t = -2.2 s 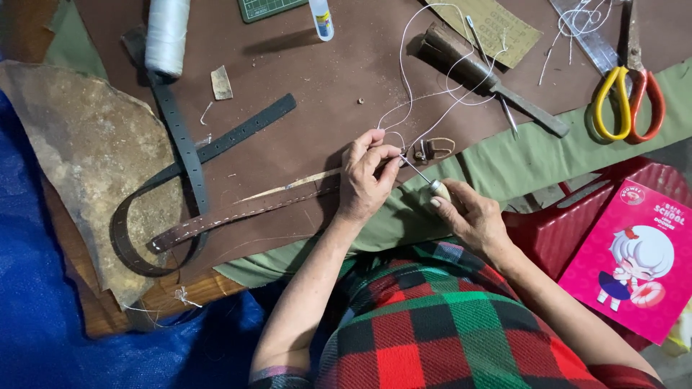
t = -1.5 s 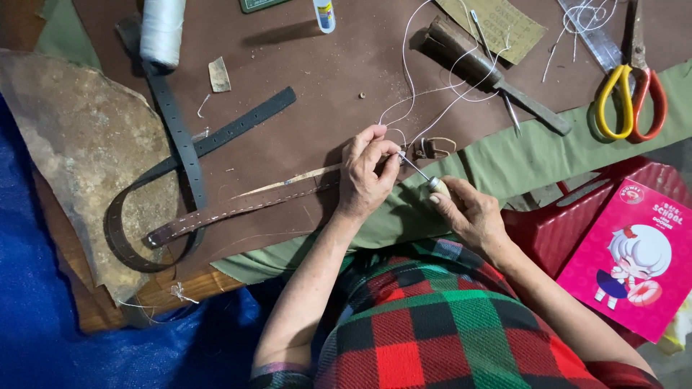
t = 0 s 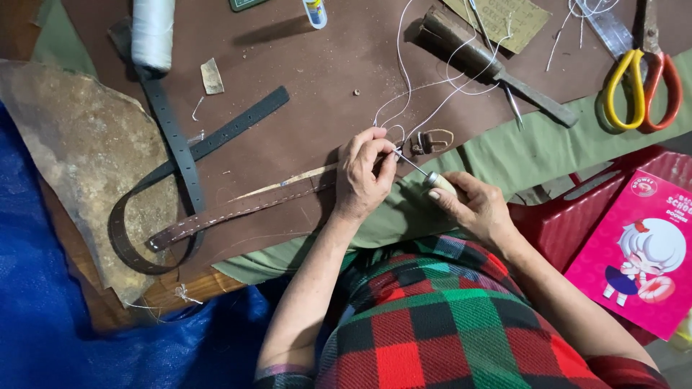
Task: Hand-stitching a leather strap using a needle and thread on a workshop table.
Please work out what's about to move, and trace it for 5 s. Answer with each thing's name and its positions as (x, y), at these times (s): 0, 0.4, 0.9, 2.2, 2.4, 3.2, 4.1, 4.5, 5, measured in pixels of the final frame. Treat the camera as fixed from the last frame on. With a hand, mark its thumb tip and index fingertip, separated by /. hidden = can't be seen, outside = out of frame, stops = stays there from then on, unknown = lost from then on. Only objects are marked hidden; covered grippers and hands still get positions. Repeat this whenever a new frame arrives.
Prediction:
wooden-handled stitching awl: (431, 178) (433, 175) (434, 175) (441, 177) (440, 179) (438, 182) (487, 160) (495, 120) (495, 120)
right hand: (430, 194)/(435, 180) (432, 194)/(436, 181) (432, 193)/(436, 179) (451, 182)/(437, 186) (448, 185)/(436, 188) (446, 188)/(434, 189) (478, 171)/(490, 157) (452, 156)/(442, 145) (408, 154)/(396, 143)

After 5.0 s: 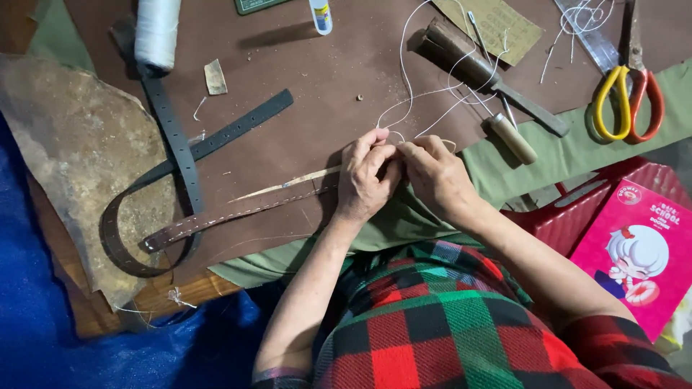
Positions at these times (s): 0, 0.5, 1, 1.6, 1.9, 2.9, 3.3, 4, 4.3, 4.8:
left hand: (397, 158)/(396, 154) (400, 161)/(397, 152) (398, 161)/(394, 152) (400, 161)/(396, 155) (405, 168)/(404, 166) (407, 171)/(407, 167) (378, 155)/(384, 150) (397, 157)/(394, 151) stops
right hand: (410, 158)/(398, 147) (411, 162)/(406, 152) (418, 170)/(413, 168) (422, 174)/(421, 176) (421, 171)/(420, 172) (414, 168)/(416, 158) (426, 166)/(424, 167) (418, 181)/(413, 183) (418, 200)/(413, 200) (402, 185)/(397, 179)

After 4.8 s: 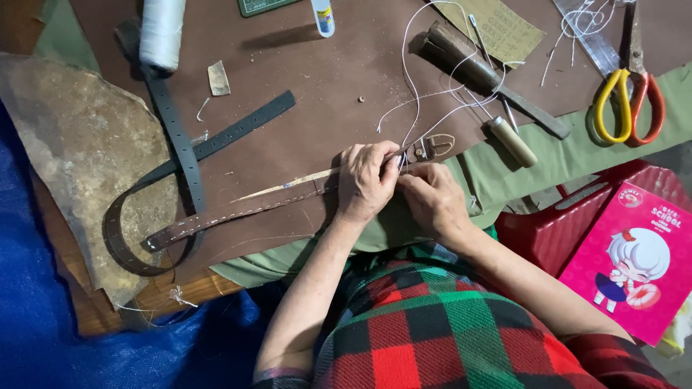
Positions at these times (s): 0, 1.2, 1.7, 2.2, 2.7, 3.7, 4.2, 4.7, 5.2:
left hand: (398, 157)/(396, 148) (405, 138)/(395, 145) (414, 129)/(403, 146) (416, 132)/(411, 136) (410, 125)/(406, 126) (395, 132)/(407, 126) stops
right hand: (402, 185)/(397, 179) (406, 192)/(404, 189) (404, 197)/(404, 192) (404, 195)/(403, 192) (407, 198)/(405, 195) (415, 211)/(408, 204) (422, 217)/(417, 211) (439, 231)/(426, 228) (456, 227)/(443, 228)

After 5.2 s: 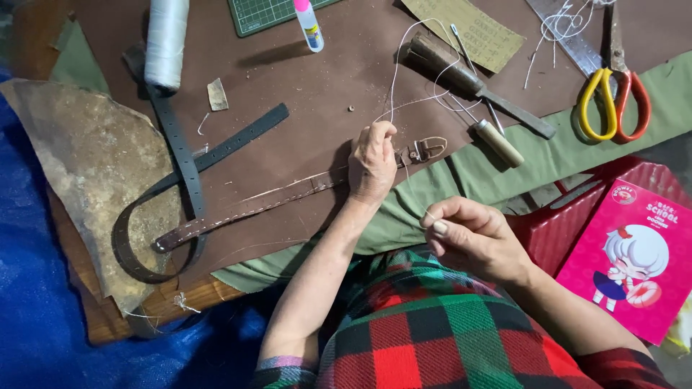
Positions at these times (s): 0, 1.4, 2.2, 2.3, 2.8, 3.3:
left hand: (385, 139)/(392, 134) (375, 132)/(377, 124) stops
right hand: (439, 225)/(427, 226) (506, 114)/(504, 112) (466, 116)/(464, 104) (450, 137)/(447, 132) (424, 164)/(421, 154) (423, 151)/(419, 139)

